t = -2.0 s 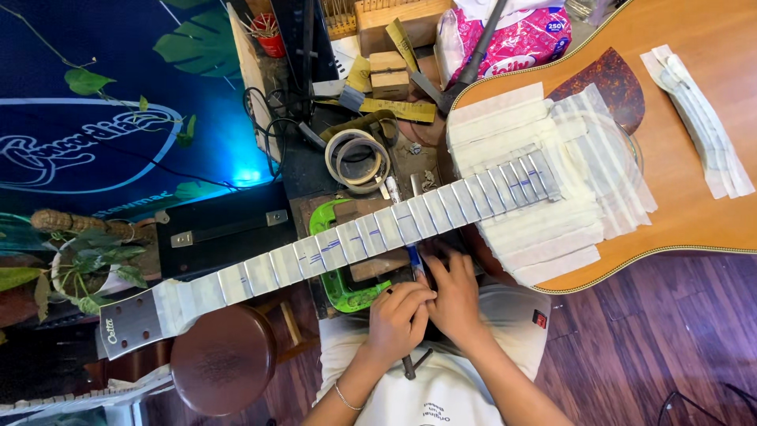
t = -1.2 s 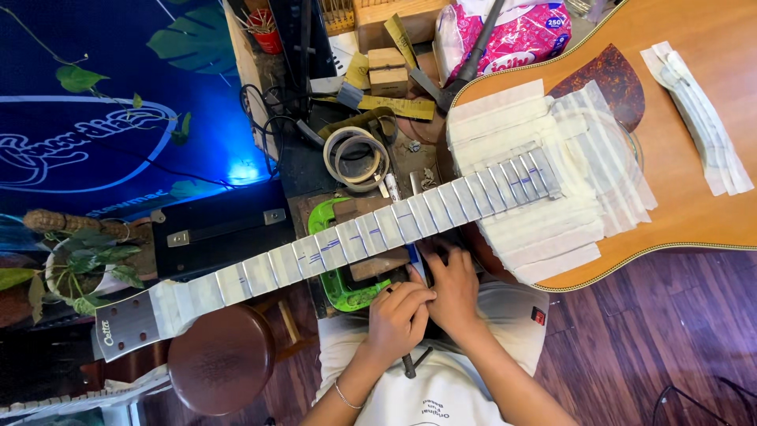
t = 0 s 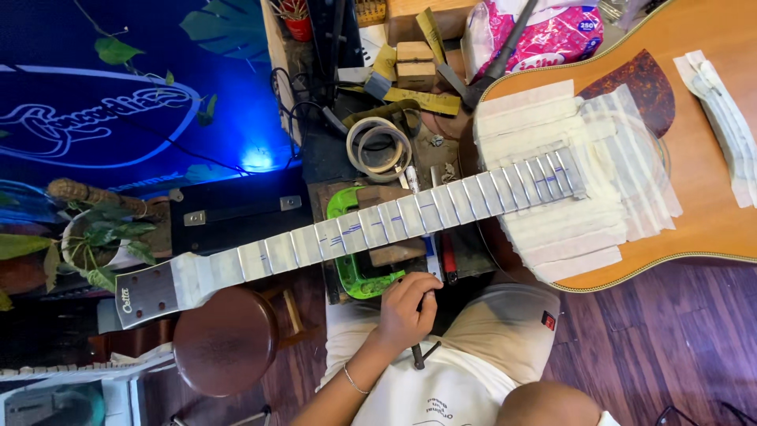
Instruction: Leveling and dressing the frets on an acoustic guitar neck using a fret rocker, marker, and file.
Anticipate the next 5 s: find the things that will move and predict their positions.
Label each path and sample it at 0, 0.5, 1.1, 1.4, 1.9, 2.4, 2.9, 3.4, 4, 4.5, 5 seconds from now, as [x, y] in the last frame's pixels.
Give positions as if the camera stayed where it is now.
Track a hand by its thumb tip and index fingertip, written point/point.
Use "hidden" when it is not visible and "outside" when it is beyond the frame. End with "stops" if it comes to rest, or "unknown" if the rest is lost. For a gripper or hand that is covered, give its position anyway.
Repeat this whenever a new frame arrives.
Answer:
metal fret file with red handle: [445, 239] [445, 239] [436, 191] [433, 194] [451, 319] [412, 256] [402, 240] [408, 256] [396, 220] [395, 218] [409, 261]
left hand: [430, 287]/[442, 287] [427, 288]/[439, 287] [399, 297]/[413, 298] [387, 238]/[384, 216] [384, 247]/[389, 226] [384, 242]/[389, 224] [383, 239]/[387, 224] stops

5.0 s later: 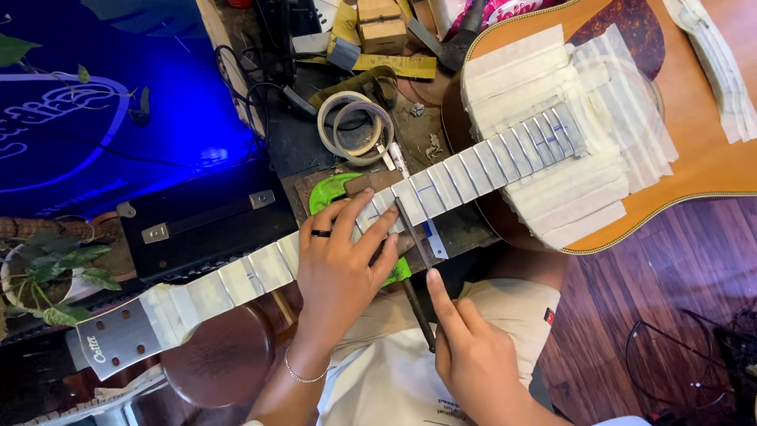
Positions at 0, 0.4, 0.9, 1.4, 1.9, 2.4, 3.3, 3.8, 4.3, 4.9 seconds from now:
metal fret file with red handle: [421, 250] [421, 204] [419, 251] [418, 233] [394, 186] [419, 248] [405, 225] [418, 243] [405, 188] [409, 274]
left hand: [391, 229]/[393, 214] [393, 230]/[397, 214] [390, 229]/[393, 213] [391, 231]/[394, 212] [391, 232]/[395, 210] [389, 230]/[392, 210] [388, 228]/[391, 211] [390, 232]/[395, 215] [388, 234]/[387, 218] [365, 250]/[382, 243]
right hand: [442, 322]/[434, 273] [445, 284]/[437, 233] [439, 326]/[431, 271] [439, 302]/[432, 250] [420, 257]/[409, 208] [440, 325]/[433, 271] [425, 302]/[418, 245] [445, 314]/[437, 263] [425, 265]/[417, 212] [431, 343]/[424, 299]

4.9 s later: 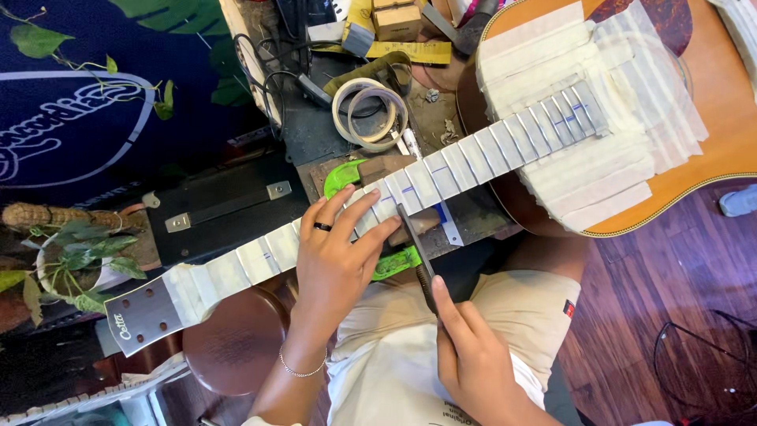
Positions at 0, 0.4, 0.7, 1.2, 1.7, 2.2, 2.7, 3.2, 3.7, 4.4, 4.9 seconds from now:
metal fret file with red handle: [423, 257] [392, 195] [417, 256] [416, 250] [414, 240] [405, 227] [448, 253] outside outside outside hidden
left hand: [379, 229]/[395, 222] [380, 226]/[392, 221] [379, 228]/[392, 221] [383, 222]/[388, 210] [380, 222]/[389, 207] [380, 222]/[389, 208] [405, 250]/[412, 238] [722, 322]/[748, 259] outside outside [670, 250]/[701, 248]
right hand: [446, 327]/[439, 281] [417, 277]/[409, 223] [444, 325]/[436, 284] [443, 324]/[435, 276] [439, 319]/[431, 266] [430, 299]/[422, 244] [466, 319]/[466, 275] [685, 317]/[715, 281] outside outside [617, 262]/[600, 239]

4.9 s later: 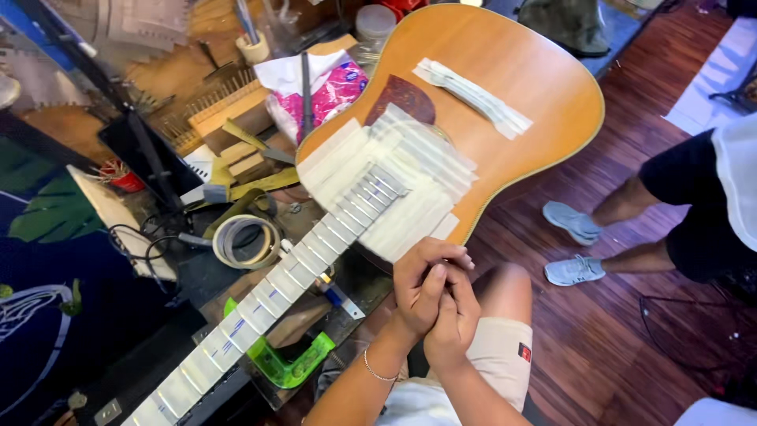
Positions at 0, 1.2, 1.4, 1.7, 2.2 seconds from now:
left hand: [443, 264]/[463, 253] [206, 333]/[221, 302] [209, 320]/[208, 307] [212, 314]/[216, 303] [215, 311]/[221, 315]
right hand: [446, 282]/[430, 270] [238, 318]/[233, 330] [230, 318]/[218, 318] [232, 314]/[220, 314] [236, 308]/[226, 308]

